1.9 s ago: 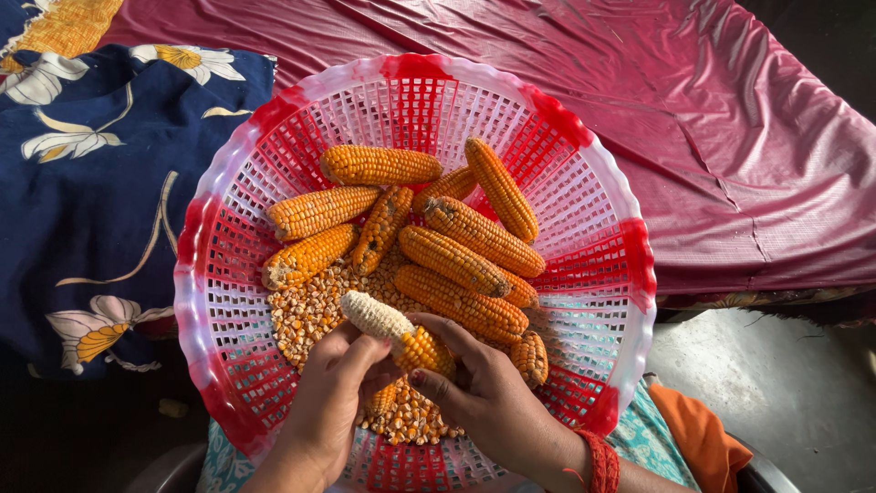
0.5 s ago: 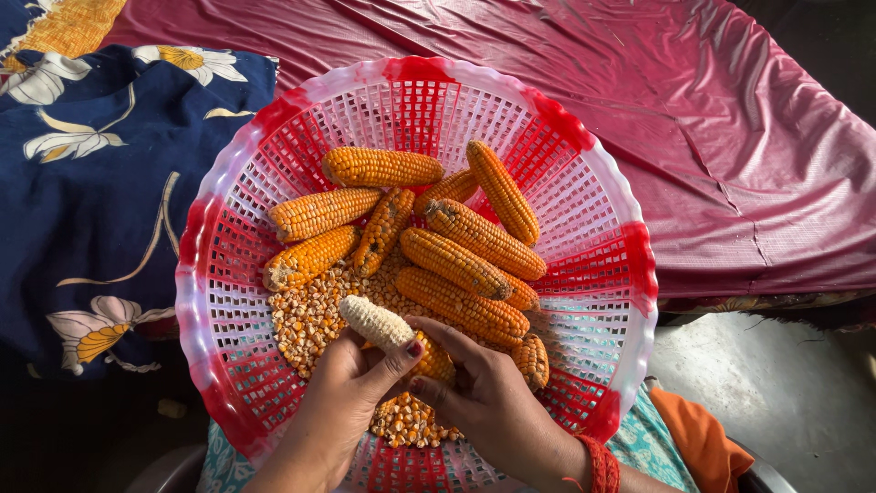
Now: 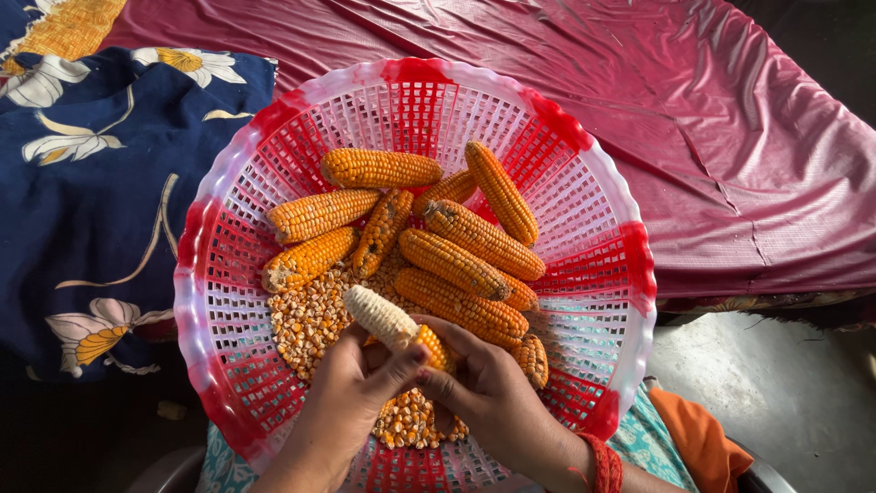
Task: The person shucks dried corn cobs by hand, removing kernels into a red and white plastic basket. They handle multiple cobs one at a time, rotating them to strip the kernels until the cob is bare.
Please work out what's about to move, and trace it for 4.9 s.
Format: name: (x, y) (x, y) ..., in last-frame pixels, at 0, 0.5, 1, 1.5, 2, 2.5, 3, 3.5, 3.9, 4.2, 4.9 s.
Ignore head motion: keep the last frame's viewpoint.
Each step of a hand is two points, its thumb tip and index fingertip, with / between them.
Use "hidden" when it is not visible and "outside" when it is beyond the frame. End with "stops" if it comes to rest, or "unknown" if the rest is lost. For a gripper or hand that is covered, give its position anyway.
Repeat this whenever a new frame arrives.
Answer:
partly shelled corn cob: (402, 331) (405, 326) (406, 326) (406, 324) (408, 321) (404, 323) (410, 316) (402, 324) (410, 344) (414, 347) (395, 351)
left hand: (416, 351)/(410, 336) (395, 335)/(411, 325) (409, 344)/(417, 327) (411, 344)/(419, 327) (397, 340)/(417, 331) (409, 349)/(419, 329) (388, 335)/(418, 332) (407, 349)/(416, 333) (421, 356)/(406, 319) (425, 353)/(413, 348) (398, 345)/(407, 320)
right hand: (418, 374)/(413, 325) (431, 361)/(407, 327) (425, 363)/(403, 326) (428, 355)/(403, 325) (440, 346)/(410, 321) (438, 350)/(409, 323) (452, 338)/(420, 316) (435, 363)/(414, 310) (456, 339)/(424, 321) (453, 342)/(426, 307) (389, 435)/(413, 302)

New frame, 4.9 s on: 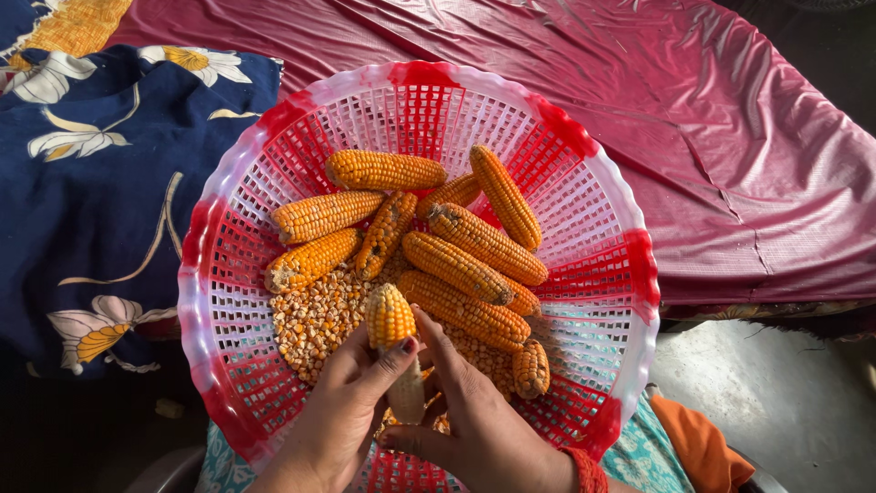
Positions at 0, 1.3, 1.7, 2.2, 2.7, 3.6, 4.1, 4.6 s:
partly shelled corn cob: (397, 353) (404, 363) (408, 373) (408, 370) (411, 361) (416, 376) (403, 400) (416, 376)
left hand: (400, 347)/(409, 322) (392, 370)/(395, 343) (397, 357)/(382, 357) (393, 364)/(406, 352) (414, 379)/(406, 344) (404, 358)/(407, 350) (386, 338)/(400, 338) (397, 351)/(397, 359)
right hand: (390, 438)/(415, 304) (426, 389)/(419, 349) (421, 404)/(416, 361) (432, 389)/(422, 354) (425, 384)/(418, 344) (426, 391)/(419, 357) (413, 423)/(403, 382) (423, 401)/(413, 357)

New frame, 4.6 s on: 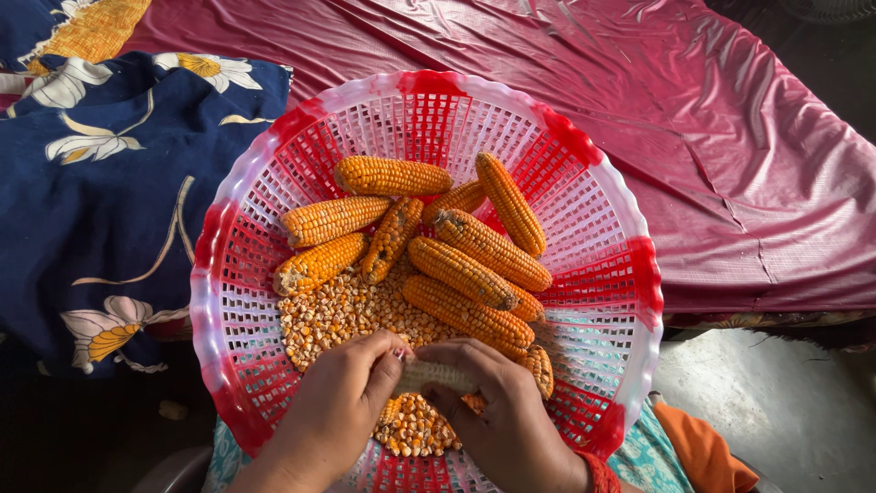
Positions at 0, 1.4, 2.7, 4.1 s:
left hand: (403, 350)/(403, 358) (414, 372)/(422, 346) (413, 349)/(416, 354) (398, 353)/(416, 327)
right hand: (429, 400)/(420, 356) (444, 386)/(432, 346) (428, 386)/(428, 347) (432, 370)/(429, 355)

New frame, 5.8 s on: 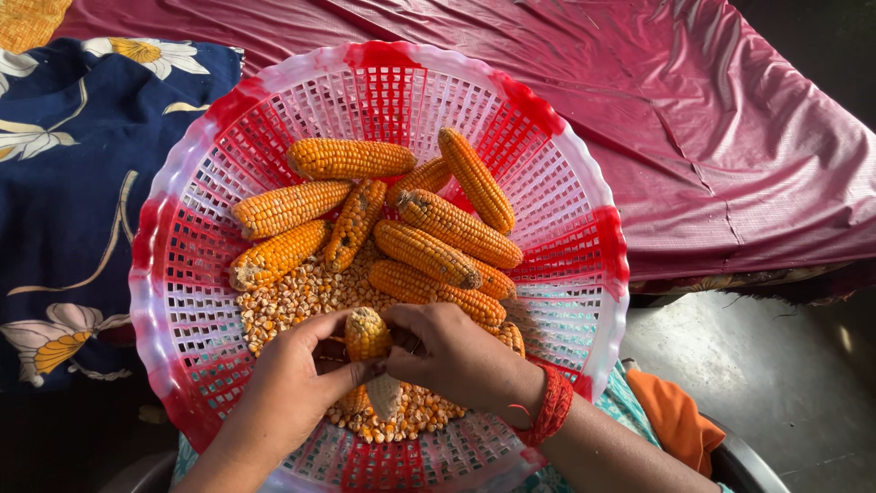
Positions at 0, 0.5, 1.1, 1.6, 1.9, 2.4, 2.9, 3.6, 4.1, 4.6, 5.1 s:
partly shelled corn cob: (374, 362) (377, 358) (370, 351) (367, 353) (366, 348) (364, 358) (362, 364) (372, 341) (384, 364) (384, 372) (383, 371)
left hand: (374, 364)/(374, 320) (374, 362)/(370, 312) (376, 352)/(374, 346) (376, 333)/(393, 326) (358, 326)/(367, 358) (364, 341)/(387, 346) (364, 328)/(385, 359) (381, 355)/(386, 313) (393, 361)/(382, 322) (406, 373)/(373, 311) (399, 373)/(382, 314)
right hand: (390, 364)/(390, 341) (393, 351)/(391, 336) (387, 314)/(379, 317) (394, 312)/(370, 314) (394, 314)/(375, 322) (385, 320)/(361, 318) (386, 323)/(360, 307) (387, 335)/(379, 284) (406, 339)/(389, 311) (386, 363)/(396, 335) (394, 345)/(387, 350)

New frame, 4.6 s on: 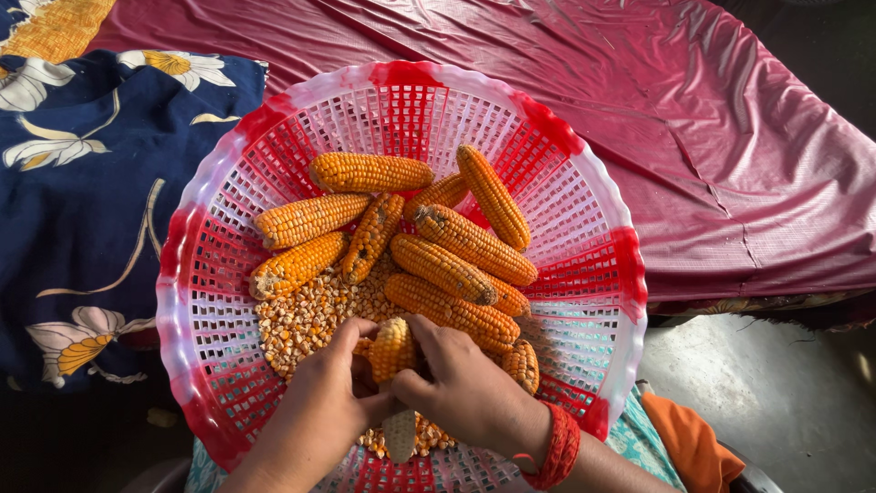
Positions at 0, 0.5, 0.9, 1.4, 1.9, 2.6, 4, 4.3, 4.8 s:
partly shelled corn cob: (397, 388) (396, 387) (396, 387) (396, 392) (378, 358) (395, 372) (396, 377) (402, 376) (400, 388)
left hand: (419, 389)/(387, 326) (412, 389)/(396, 329) (405, 379)/(389, 329) (406, 388)/(400, 320) (355, 335)/(362, 317) (399, 373)/(369, 359) (385, 386)/(402, 364) (395, 387)/(400, 358) (387, 354)/(378, 379)
right hand: (400, 379)/(410, 350) (408, 361)/(401, 366) (423, 363)/(405, 363) (408, 369)/(403, 374) (385, 388)/(379, 331) (401, 410)/(407, 385) (394, 416)/(386, 365) (400, 415)/(417, 391) (376, 420)/(418, 405)

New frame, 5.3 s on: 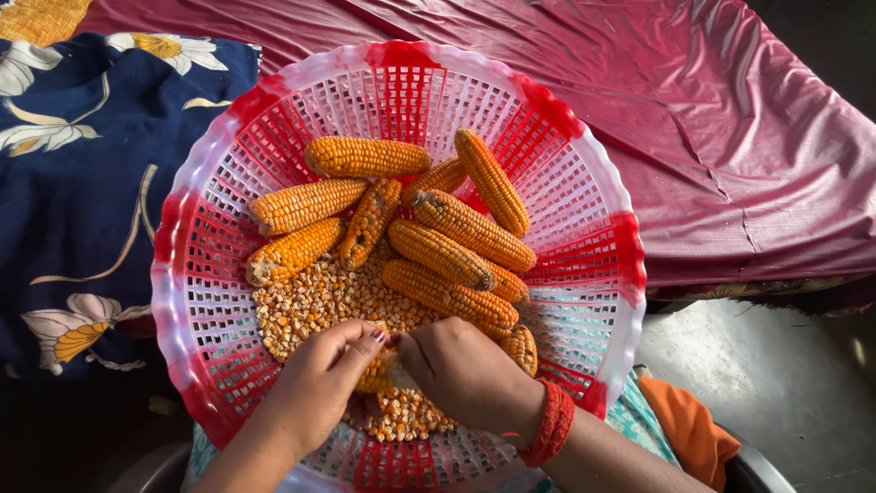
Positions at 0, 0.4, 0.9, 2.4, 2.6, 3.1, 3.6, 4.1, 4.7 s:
left hand: (375, 333)/(387, 353) (370, 336)/(389, 351) (366, 338)/(387, 362) (390, 351)/(395, 338) (385, 345)/(389, 340) (382, 335)/(384, 330) (372, 325)/(382, 337) (392, 353)/(392, 333) (400, 373)/(397, 327)
right hand: (397, 348)/(417, 366) (372, 379)/(395, 364) (369, 388)/(409, 375) (401, 361)/(422, 360) (408, 351)/(407, 348) (399, 373)/(420, 362) (410, 353)/(411, 350) stops

